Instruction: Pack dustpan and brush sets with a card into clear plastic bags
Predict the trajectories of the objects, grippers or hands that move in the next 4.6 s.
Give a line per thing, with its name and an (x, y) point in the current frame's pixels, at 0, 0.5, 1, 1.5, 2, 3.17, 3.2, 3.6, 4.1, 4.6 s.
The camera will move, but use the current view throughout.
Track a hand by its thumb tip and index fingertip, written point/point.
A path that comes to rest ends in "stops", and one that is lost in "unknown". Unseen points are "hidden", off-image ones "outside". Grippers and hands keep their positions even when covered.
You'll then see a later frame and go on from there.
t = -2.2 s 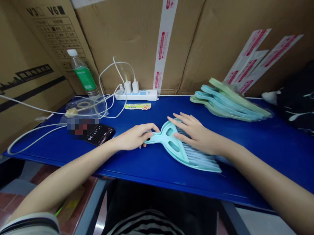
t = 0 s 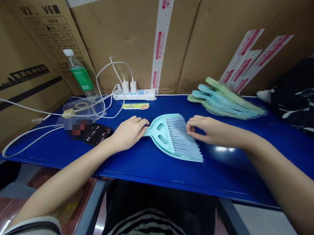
yellow printed label card: (136, 106) (136, 106) (136, 106) (135, 107) (154, 108) (180, 134) (179, 134) (182, 139) stops
left hand: (146, 127)/(147, 128) (139, 126)/(142, 127) (160, 142)/(154, 126) (160, 148)/(155, 128) (161, 146)/(156, 128) (160, 142)/(156, 129) stops
right hand: (186, 132)/(192, 137) (188, 134)/(193, 137) (185, 118)/(186, 121) (151, 106)/(148, 109) (166, 110)/(167, 114) (180, 156)/(194, 156) (180, 152)/(189, 153) (177, 148)/(168, 125) (175, 149)/(167, 124) (172, 156)/(167, 123)

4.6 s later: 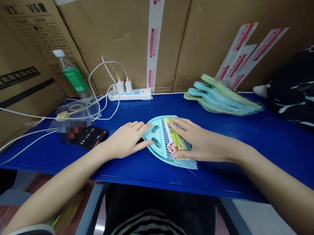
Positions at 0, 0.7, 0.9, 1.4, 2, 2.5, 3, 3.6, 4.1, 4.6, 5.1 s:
light blue dustpan and brush set: (165, 140) (166, 139) (166, 140) (166, 140) (171, 144) (171, 144) (171, 142) (177, 137) (180, 135) (186, 133) (192, 130)
yellow printed label card: (177, 138) (177, 139) (177, 139) (177, 139) (183, 145) (183, 145) (183, 145) (191, 140) (196, 138) (201, 137) (210, 133)
clear plastic bag: (78, 110) (78, 110) (78, 110) (78, 110) (78, 110) (78, 110) (78, 110) (74, 113) (72, 114) (72, 121) (114, 118)
left hand: (154, 142)/(152, 128) (153, 141)/(152, 128) (153, 141)/(151, 128) (154, 141)/(152, 128) (156, 143)/(155, 129) (156, 143)/(155, 129) (139, 123)/(141, 116) (98, 116)/(103, 114) (102, 120)/(100, 120) (104, 115)/(104, 118) (141, 130)/(140, 133)
right hand: (169, 157)/(164, 123) (171, 154)/(165, 123) (170, 154)/(165, 124) (177, 130)/(171, 117) (179, 117)/(171, 120) (177, 118)/(171, 123) (179, 118)/(171, 123) (187, 119)/(177, 124) (190, 117)/(183, 122) (192, 116)/(190, 122) (198, 112)/(196, 116)

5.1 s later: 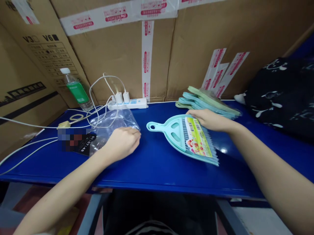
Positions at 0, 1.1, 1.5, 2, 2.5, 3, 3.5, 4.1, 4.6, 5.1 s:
light blue dustpan and brush set: (185, 134) (184, 140) (182, 140) (179, 141) (171, 144) (174, 143) (171, 144) (165, 147) (163, 144) (162, 139)
yellow printed label card: (197, 136) (195, 142) (193, 142) (190, 144) (182, 146) (184, 145) (182, 147) (173, 149) (171, 147) (169, 140)
clear plastic bag: (114, 125) (136, 131) (136, 132) (138, 132) (139, 139) (135, 144) (140, 147) (145, 150) (145, 149) (147, 144)
left hand: (138, 136)/(137, 139) (139, 144)/(149, 151) (139, 143)/(146, 150) (141, 142)/(150, 147) (146, 148)/(157, 150) (119, 128)/(117, 133) (128, 132)/(123, 136) (130, 133)/(126, 143) (125, 135)/(125, 142) (124, 134)/(124, 140)
right hand: (188, 118)/(187, 122) (183, 121)/(185, 126) (184, 120)/(185, 125) (183, 122)/(183, 126) (177, 123)/(178, 128) (178, 122)/(179, 128) (178, 121)/(177, 127) (173, 124)/(173, 128) (172, 118)/(168, 122) (167, 128)/(168, 120)

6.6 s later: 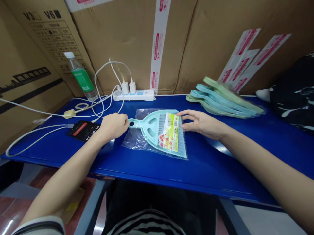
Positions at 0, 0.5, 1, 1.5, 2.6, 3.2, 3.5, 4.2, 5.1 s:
light blue dustpan and brush set: (160, 131) (157, 130) (154, 129) (154, 129) (154, 129) (153, 129) (154, 128) (157, 129) (158, 129)
yellow printed label card: (169, 132) (167, 132) (164, 131) stops
clear plastic bag: (155, 134) (159, 134) (162, 134) (161, 134) (162, 134) (161, 134) (162, 134) (165, 138) (166, 137)
left hand: (125, 121)/(123, 126) (122, 119)/(121, 124) (121, 118)/(119, 121) (120, 118)/(119, 121) (121, 118)/(120, 120) (120, 116)/(119, 118) (128, 118)/(126, 119) (135, 121)/(135, 119) (144, 126)/(142, 121)
right hand: (178, 129)/(176, 117) (179, 130)/(176, 119) (178, 124)/(172, 124) (180, 123)/(172, 124) (178, 123)/(168, 121) (178, 126)/(177, 122) (182, 117)/(177, 109) (189, 125)/(183, 124) (180, 120)/(179, 121)

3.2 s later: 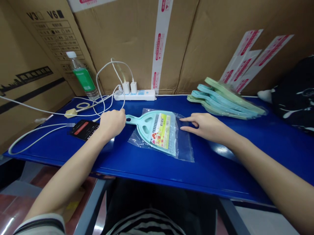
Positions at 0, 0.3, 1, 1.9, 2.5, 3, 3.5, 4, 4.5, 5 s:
light blue dustpan and brush set: (154, 129) (155, 128) (158, 129) (159, 129) (161, 130) (162, 129) (165, 129) stops
clear plastic bag: (162, 134) (162, 134) (166, 138) (167, 137) (167, 140) (166, 140) (168, 138) stops
left hand: (121, 115)/(120, 117) (129, 117)/(127, 118) (135, 121)/(136, 119) (145, 126)/(143, 121) (149, 131)/(147, 124) (156, 164)/(163, 150) (148, 150)/(156, 148) (154, 149)/(158, 149) (156, 148)/(156, 147) (160, 145)/(160, 143)
right hand: (179, 126)/(177, 122) (183, 117)/(178, 109) (190, 126)/(184, 124) (181, 120)/(179, 121) (187, 134)/(180, 129) (183, 132)/(176, 125) (185, 143)/(177, 115) (180, 140)/(175, 112) (181, 144)/(172, 114) (180, 147)/(172, 115)

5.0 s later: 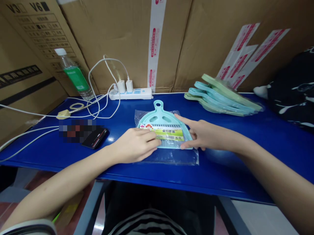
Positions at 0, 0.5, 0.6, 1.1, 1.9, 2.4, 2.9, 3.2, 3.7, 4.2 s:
left hand: (158, 146)/(157, 144) (159, 143)/(155, 145) (160, 144)/(154, 147) (157, 146)/(151, 149) (150, 146)/(148, 147) (149, 145)/(148, 146) (149, 147)/(147, 148) (146, 165)/(146, 154) (144, 138)/(142, 143) (142, 131)/(139, 133)
right hand: (178, 147)/(169, 114) (176, 142)/(170, 115) (173, 139)/(168, 115) (167, 146)/(167, 114) (182, 148)/(167, 115) (182, 147)/(169, 118) (180, 145)/(168, 119) (180, 148)/(168, 121) (178, 143)/(166, 127) (174, 142)/(184, 144)

